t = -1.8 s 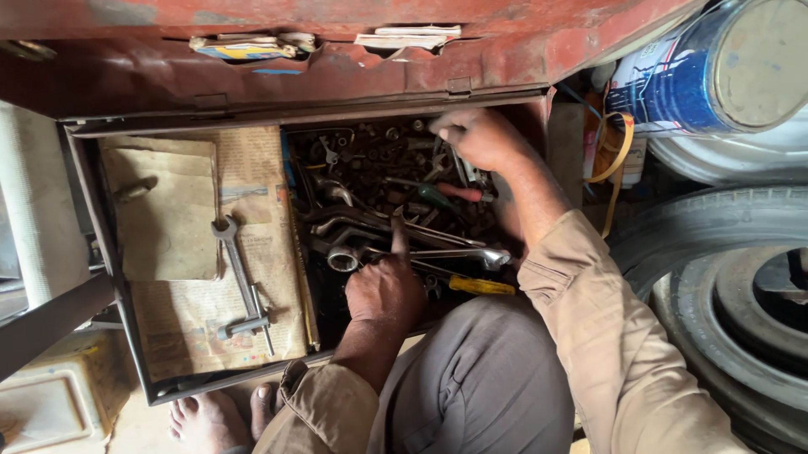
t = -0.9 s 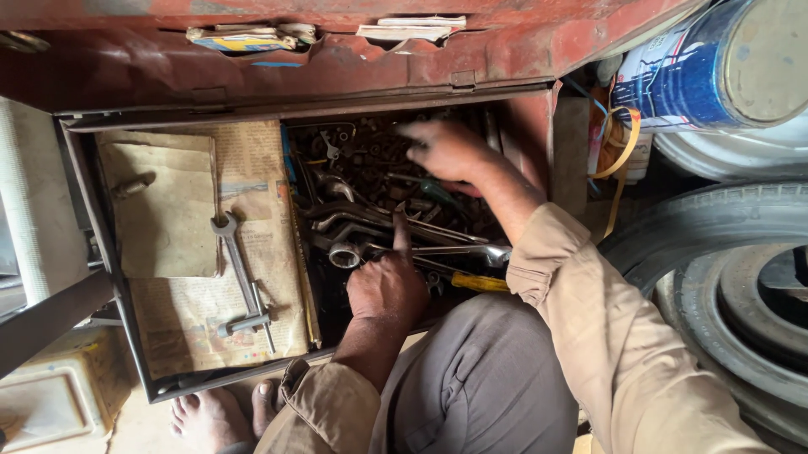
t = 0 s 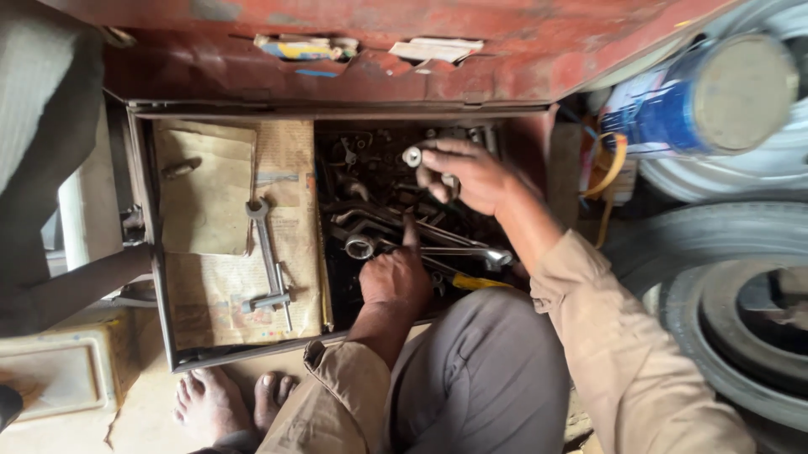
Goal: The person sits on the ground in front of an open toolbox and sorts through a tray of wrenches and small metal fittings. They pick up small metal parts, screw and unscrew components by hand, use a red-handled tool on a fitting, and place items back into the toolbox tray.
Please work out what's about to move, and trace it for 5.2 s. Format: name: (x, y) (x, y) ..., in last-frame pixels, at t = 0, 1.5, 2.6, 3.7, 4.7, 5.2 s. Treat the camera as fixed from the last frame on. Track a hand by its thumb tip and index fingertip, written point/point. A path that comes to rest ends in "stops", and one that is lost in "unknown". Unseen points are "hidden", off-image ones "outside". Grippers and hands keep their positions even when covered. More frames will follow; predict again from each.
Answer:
silver valve stem: (413, 156) outside outside outside outside outside
short dull metal fitting: (449, 183) outside outside hidden hidden outside
left hand: (414, 269)/(403, 211) outside outside outside outside outside
right hand: (426, 157)/(411, 161) outside outside outside outside outside

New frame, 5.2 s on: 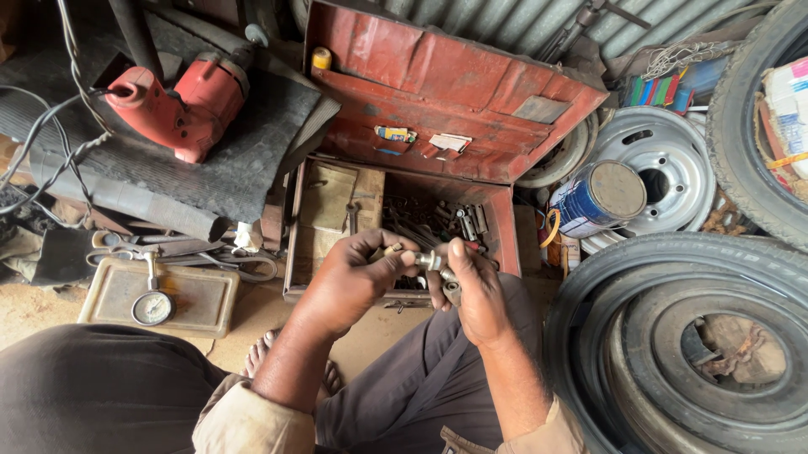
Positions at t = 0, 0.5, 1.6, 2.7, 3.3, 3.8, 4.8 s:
silver valve stem: (423, 260) (423, 253) (403, 271) (411, 205) (410, 242) (408, 247) (305, 195)
bunch of brass and steel fittings: (386, 253) (387, 265) (383, 289) hidden (362, 274) hidden hidden
short dull metal fitting: (451, 289) hidden (447, 288) hidden (432, 278) (430, 288) (436, 266)
left hand: (407, 258)/(412, 252) (404, 249)/(411, 250) (393, 239)/(407, 254) (385, 208)/(394, 221) (366, 233)/(384, 258) (393, 245)/(400, 268) (297, 210)/(308, 222)
right hand: (461, 244)/(433, 260) (428, 265)/(426, 247) (404, 285)/(403, 255) (428, 185)/(417, 190) (438, 243)/(416, 240) (426, 253)/(410, 243) (443, 256)/(420, 232)

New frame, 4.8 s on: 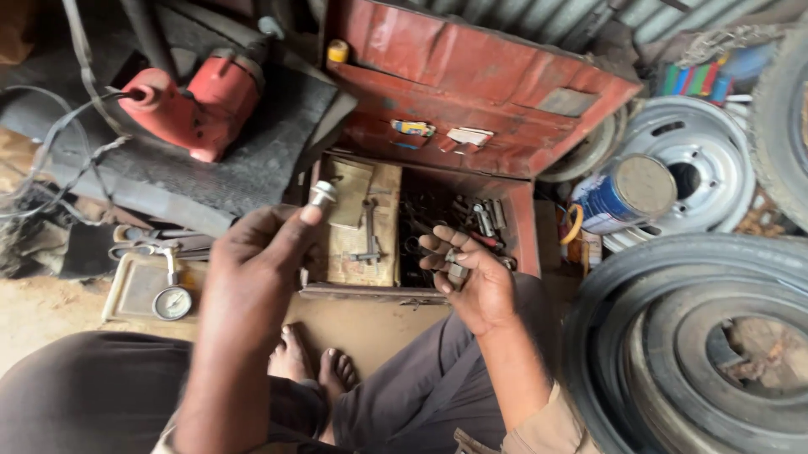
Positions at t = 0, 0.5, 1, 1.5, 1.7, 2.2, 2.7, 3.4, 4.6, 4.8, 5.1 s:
red-handled valve tool: (486, 241) (486, 241) (486, 241) (486, 241) (486, 241) (486, 241) (486, 241) (459, 225) (417, 320) (416, 315) (407, 317)
silver valve stem: (319, 197) (239, 166) (12, 203) (193, 175) (213, 185) hidden hidden (337, 240) (326, 254) (327, 251) (318, 241)
bunch of brass and steel fittings: hidden hidden (81, 283) hidden hidden hidden (267, 261) (313, 268) hidden hidden hidden
short dull metal fitting: (456, 270) (371, 202) stops
left hand: (311, 212)/(322, 225) (237, 187)/(251, 198) outside/(21, 220) (186, 205)/(200, 201) (212, 210)/(210, 201) (74, 210)/(88, 212) (260, 204)/(261, 208) (328, 226)/(331, 218) (316, 243)/(312, 223) (318, 243)/(317, 220) (305, 238)/(310, 214)
right hand: (463, 257)/(439, 231) (374, 222)/(367, 213) (377, 232)/(370, 203) (401, 227)/(399, 213) (397, 239)/(392, 226) (443, 237)/(447, 227) (498, 215)/(498, 212) (461, 238)/(467, 237) (417, 334)/(407, 300) (417, 324)/(406, 299) (419, 334)/(407, 287)

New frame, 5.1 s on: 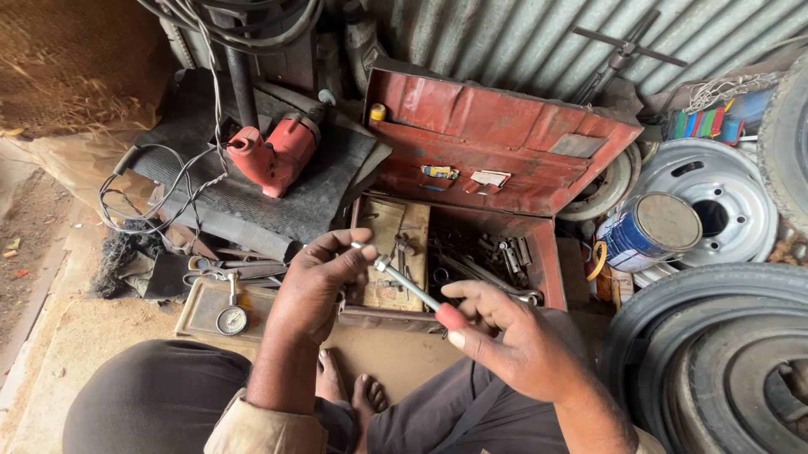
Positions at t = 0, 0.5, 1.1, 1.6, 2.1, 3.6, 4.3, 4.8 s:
red-handled valve tool: (449, 317) (442, 279) (441, 281) (440, 281) (437, 283) (451, 301) stops
silver valve stem: (375, 259) (367, 250) (367, 248) (366, 248) (363, 248) (403, 265) (415, 267) (412, 270)
left hand: (366, 254)/(369, 237) (356, 236)/(364, 238) (355, 236)/(362, 236) (354, 237)/(361, 235) (351, 236)/(359, 233) (382, 246)/(395, 266) (407, 255)/(406, 280) (397, 247)/(400, 292)
right hand: (459, 335)/(448, 297) (472, 312)/(472, 282) (466, 300)/(495, 289) (461, 303)/(473, 282) (452, 312)/(473, 277) (421, 280)/(418, 254) (433, 278)/(426, 258) (427, 282)/(425, 261)

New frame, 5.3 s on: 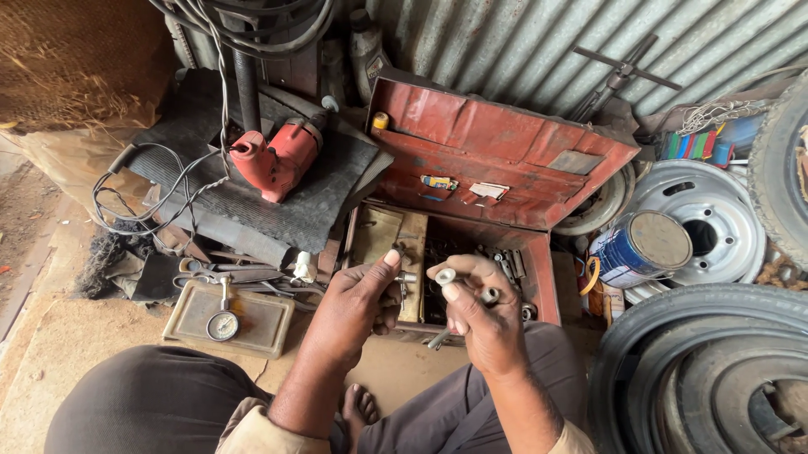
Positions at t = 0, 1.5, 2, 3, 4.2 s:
silver valve stem: (407, 277) (390, 266) (403, 275) (416, 281) (413, 279)
silver valve nut with washer: (446, 276) (442, 276) (448, 277) (430, 283) (438, 281)
left hand: (390, 255)/(396, 293) (373, 247)/(383, 279) (385, 254)/(395, 285) (402, 260)/(411, 293) (419, 288)/(416, 280)
right hand: (453, 288)/(451, 272) (441, 292)/(448, 263) (455, 293)/(457, 264) (435, 300)/(431, 272) (444, 290)/(438, 270)

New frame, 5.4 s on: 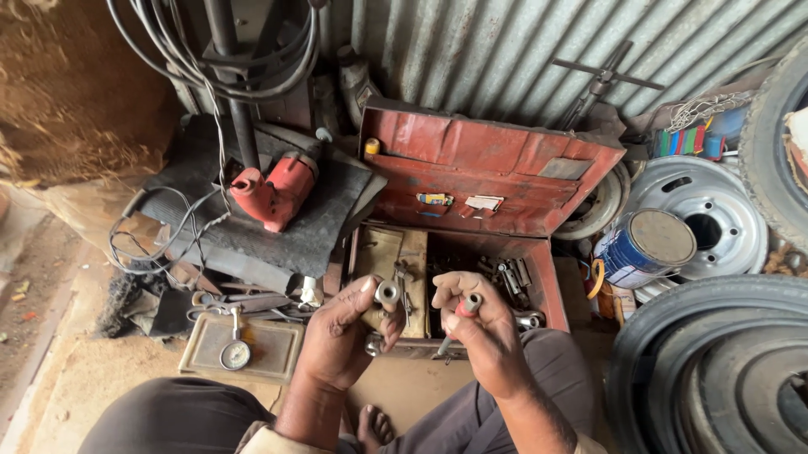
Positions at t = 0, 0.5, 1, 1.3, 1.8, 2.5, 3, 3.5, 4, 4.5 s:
red-handled valve tool: (463, 313) (450, 312) (452, 304) (459, 302) (439, 307) (466, 311) (448, 297) (485, 274) (472, 282) (429, 334)
silver valve stem: (386, 294) (380, 305) (362, 329) (359, 315) (366, 303) (383, 300) (370, 294) (352, 281) (363, 287) (360, 281)
bunch of brass and steel fittings: (375, 337) (369, 337) (362, 331) (358, 327) (351, 321) hidden hidden (346, 317) (348, 317) (355, 318)
left hand: (366, 282)/(387, 302) (361, 283)/(377, 310) (353, 295)/(359, 329) (349, 290)/(359, 324) (339, 281)/(354, 313) (367, 284)/(365, 317) (353, 280)/(356, 309) (333, 270)/(344, 282) (343, 277)/(351, 288) (345, 264)/(360, 281)
right hand: (453, 317)/(440, 284) (431, 328)/(429, 280) (448, 326)/(447, 280) (450, 323)/(452, 288) (431, 324)/(431, 287) (425, 317)/(418, 285) (439, 311)/(440, 278) (535, 285)/(537, 256) (519, 293)/(521, 261) (448, 365)/(459, 332)

